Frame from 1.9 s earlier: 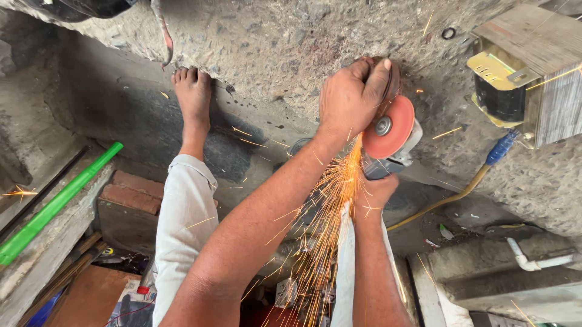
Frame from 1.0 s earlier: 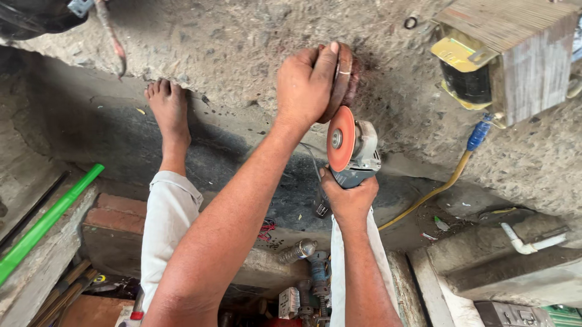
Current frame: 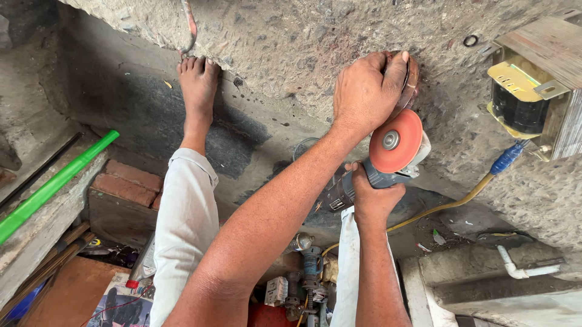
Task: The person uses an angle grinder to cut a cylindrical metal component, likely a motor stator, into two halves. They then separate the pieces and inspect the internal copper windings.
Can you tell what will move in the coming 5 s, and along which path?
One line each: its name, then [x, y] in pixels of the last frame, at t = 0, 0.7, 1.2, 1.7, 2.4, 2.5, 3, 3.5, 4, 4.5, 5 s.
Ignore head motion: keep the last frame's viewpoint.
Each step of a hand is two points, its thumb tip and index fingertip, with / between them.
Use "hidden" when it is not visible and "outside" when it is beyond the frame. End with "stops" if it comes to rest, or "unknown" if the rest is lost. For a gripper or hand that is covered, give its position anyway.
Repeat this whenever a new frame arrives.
angle grinder with red disc: [389, 161] [391, 158] [393, 156] [394, 154] [413, 166] [412, 169] [381, 168] [381, 165] [385, 162] stops
round rusty motor stator: [406, 82] [406, 82] [407, 83] [407, 84] [395, 94] [398, 93] [388, 88] [400, 85] stops
left hand: [404, 55]/[394, 75] [403, 56]/[392, 77] [405, 57]/[395, 73] [405, 58]/[395, 71] [399, 59]/[389, 78] [398, 65]/[384, 80] [391, 48]/[376, 69] [397, 54]/[384, 70] [397, 54]/[385, 77] [400, 55]/[386, 73] [401, 55]/[389, 74]
right hand: [355, 164]/[360, 163] [357, 162]/[362, 163] [358, 162]/[365, 160] [358, 158]/[367, 159] [373, 166]/[390, 159] [374, 169]/[388, 163] [352, 177]/[362, 172] [349, 168]/[360, 168] [350, 164]/[357, 165] stops

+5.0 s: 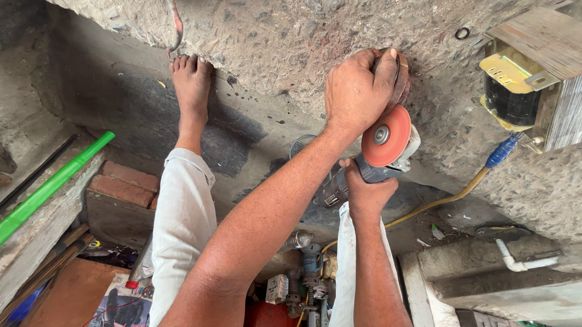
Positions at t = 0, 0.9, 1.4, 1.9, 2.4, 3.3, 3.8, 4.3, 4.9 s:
angle grinder with red disc: [382, 156] [398, 161] [384, 165] [368, 162] [370, 159] [377, 145] [377, 145] [399, 159] [374, 153]
round rusty motor stator: [397, 79] [389, 87] [372, 82] [374, 83] [380, 82] [385, 77] [387, 74] [391, 61] [382, 69]
left hand: [394, 51]/[383, 71] [390, 48]/[377, 61] [369, 38]/[347, 66] [373, 41]/[357, 67] [374, 47]/[359, 68] [377, 49]/[367, 68] [378, 50]/[369, 73] [382, 43]/[368, 49] [374, 39]/[365, 62]
right hand: [349, 160]/[352, 159] [362, 162]/[367, 158] [353, 171]/[364, 168] [342, 171]/[353, 168] [343, 163]/[356, 163] [345, 154]/[352, 155] [345, 152]/[354, 151] [364, 164]/[378, 155] [343, 163]/[355, 160]

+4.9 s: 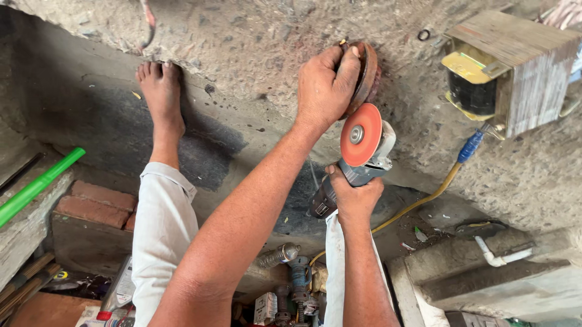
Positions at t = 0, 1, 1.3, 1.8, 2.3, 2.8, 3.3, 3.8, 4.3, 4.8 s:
angle grinder with red disc: [359, 157] [364, 148] [365, 147] [365, 144] [374, 137] [365, 157] [358, 156] stops
left hand: [353, 50]/[346, 71] [353, 53]/[347, 75] [353, 53]/[347, 75] [354, 54]/[346, 75] [357, 57]/[349, 75] [353, 35]/[340, 70] [367, 45]/[341, 82] [369, 50]/[348, 83] stops
right hand: [330, 168]/[342, 164] [333, 155]/[336, 151] [333, 154]/[336, 150] [333, 150]/[339, 147] [339, 148]/[350, 142] [337, 164]/[343, 159] [331, 164]/[341, 161] [328, 160]/[335, 159] stops

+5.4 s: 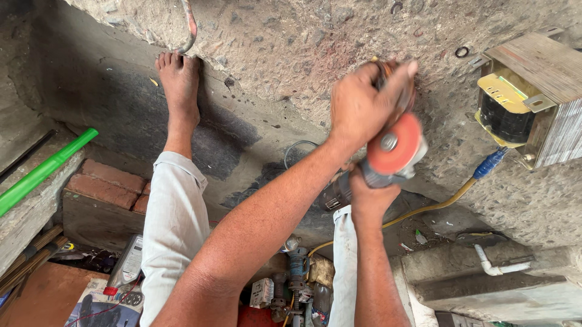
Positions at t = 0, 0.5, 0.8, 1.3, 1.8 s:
round rusty motor stator: [400, 91] [390, 98] [402, 90] [389, 87] [399, 86]
left hand: [414, 77]/[378, 101] [403, 73]/[376, 99] [408, 81]/[388, 86] [394, 45]/[374, 73] [404, 49]/[392, 70]

